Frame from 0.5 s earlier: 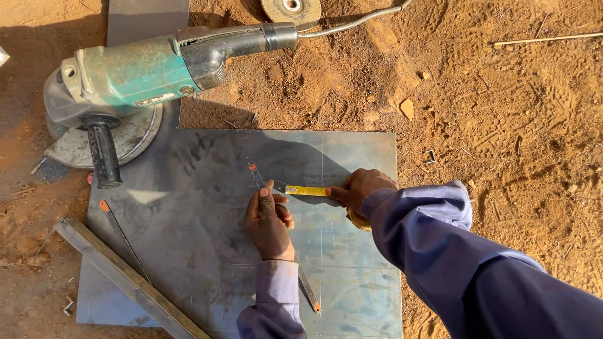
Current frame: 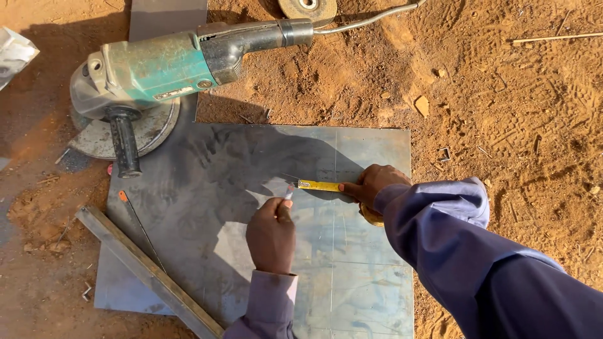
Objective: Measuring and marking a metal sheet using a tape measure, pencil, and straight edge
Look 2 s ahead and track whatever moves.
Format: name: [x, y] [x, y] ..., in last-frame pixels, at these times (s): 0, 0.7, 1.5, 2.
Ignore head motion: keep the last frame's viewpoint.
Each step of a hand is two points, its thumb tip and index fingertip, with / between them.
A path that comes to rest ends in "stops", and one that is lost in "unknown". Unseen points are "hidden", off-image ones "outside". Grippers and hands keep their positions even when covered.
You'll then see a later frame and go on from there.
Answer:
yellow tape measure: [369, 210] [367, 211] [381, 203] [378, 203]
left hand: [283, 201]/[286, 200] [299, 206]/[297, 202] [294, 190]/[294, 194] [291, 206]/[291, 208]
right hand: [341, 185]/[356, 200] [339, 184]/[354, 201] [363, 164]/[365, 186] [361, 165]/[363, 186]

